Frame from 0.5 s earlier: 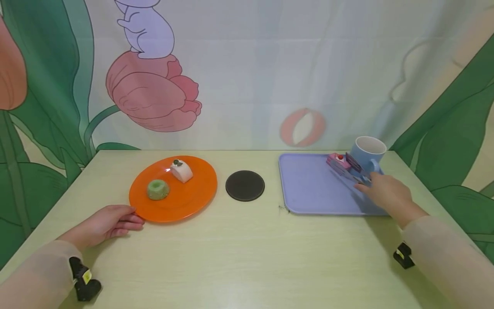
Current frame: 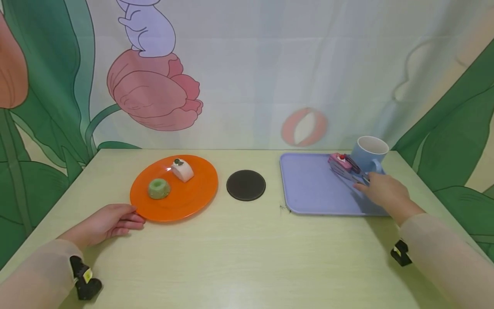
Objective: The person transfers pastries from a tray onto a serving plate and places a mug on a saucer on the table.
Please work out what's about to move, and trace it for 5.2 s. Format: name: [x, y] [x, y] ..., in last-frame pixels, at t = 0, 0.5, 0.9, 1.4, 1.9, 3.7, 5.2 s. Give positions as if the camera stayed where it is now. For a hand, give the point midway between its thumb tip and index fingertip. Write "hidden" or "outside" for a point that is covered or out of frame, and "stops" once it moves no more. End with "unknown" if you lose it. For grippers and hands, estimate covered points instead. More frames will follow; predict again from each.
metal tongs: [359, 179] [359, 178] [359, 178] [361, 179] [359, 183] [344, 187] [327, 188]
pink cake slice with cherry: [340, 162] [340, 163] [339, 164] [338, 164] [334, 168] [317, 171] [298, 173]
right hand: [352, 185] [352, 183] [352, 184] [352, 187] [350, 191] [339, 193] [324, 195]

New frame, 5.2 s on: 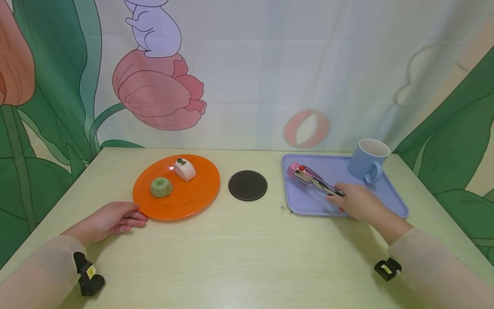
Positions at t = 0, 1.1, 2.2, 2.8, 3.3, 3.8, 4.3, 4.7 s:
metal tongs: [328, 190] [320, 190] [314, 192] [310, 192] [305, 193] [300, 192] [294, 193] [287, 193]
pink cake slice with cherry: [299, 173] [290, 175] [283, 176] [277, 177] [272, 178] [267, 177] [261, 178] [255, 179]
right hand: [325, 196] [317, 197] [310, 193] [305, 193] [301, 193] [297, 192] [291, 192] [285, 194]

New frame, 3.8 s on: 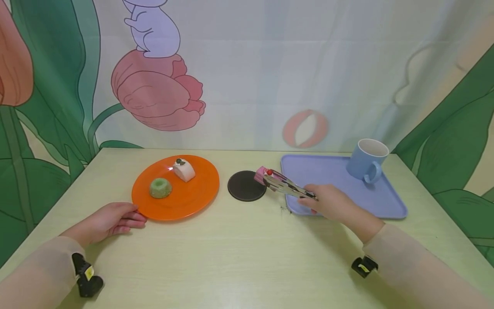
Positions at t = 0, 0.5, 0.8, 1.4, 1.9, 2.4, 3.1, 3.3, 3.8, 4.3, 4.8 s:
metal tongs: [299, 192] [294, 193] [286, 193] [279, 194] [275, 194] [271, 195] [262, 192] [258, 192] [247, 192] [238, 193] [227, 190]
pink cake slice with cherry: [266, 178] [260, 178] [254, 180] [246, 181] [242, 181] [238, 183] [229, 181] [226, 181] [214, 182] [205, 184] [195, 184]
right hand: [296, 193] [291, 192] [285, 194] [278, 194] [274, 195] [270, 195] [262, 191] [259, 191] [249, 192] [242, 196] [232, 195]

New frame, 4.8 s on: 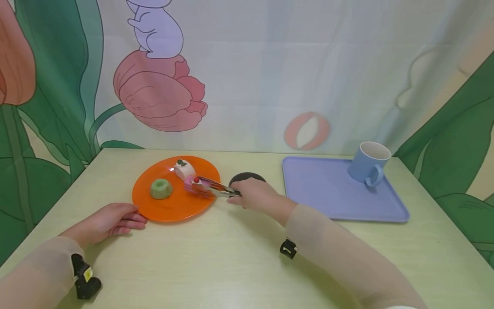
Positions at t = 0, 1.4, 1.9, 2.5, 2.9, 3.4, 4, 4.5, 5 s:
metal tongs: [228, 192] [215, 193] [215, 193] [216, 195] [219, 196] [223, 197] [230, 201] [235, 203] [244, 203]
pink cake slice with cherry: [196, 185] [185, 186] stops
right hand: [233, 197] [221, 198] [220, 197] [222, 199] [225, 200] [229, 202] [235, 205] [240, 207] [247, 206]

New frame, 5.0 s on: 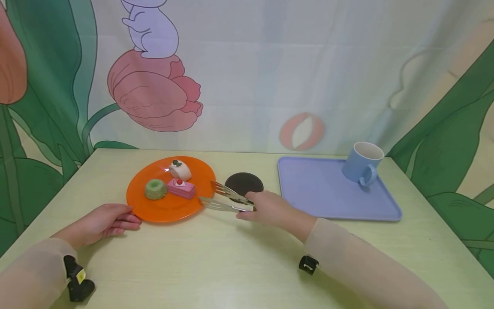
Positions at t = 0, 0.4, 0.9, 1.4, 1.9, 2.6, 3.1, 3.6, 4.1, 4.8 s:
metal tongs: [239, 203] [250, 206] [265, 207] [277, 206] [294, 206] [315, 211] [328, 214] [335, 217] [348, 221] [362, 226]
right hand: [243, 206] [253, 209] [266, 212] [277, 211] [292, 211] [310, 214] [322, 218] [328, 222] [337, 222] [348, 222]

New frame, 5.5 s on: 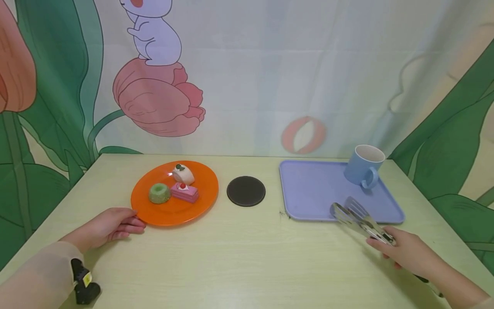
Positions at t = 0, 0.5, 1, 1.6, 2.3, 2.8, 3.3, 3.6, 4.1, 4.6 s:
metal tongs: [374, 231] [381, 231] [386, 231] [392, 232] stops
right hand: [360, 231] [369, 227] [372, 228] [378, 230] [382, 233] [384, 229] [383, 226] [383, 224] [385, 227] [384, 231]

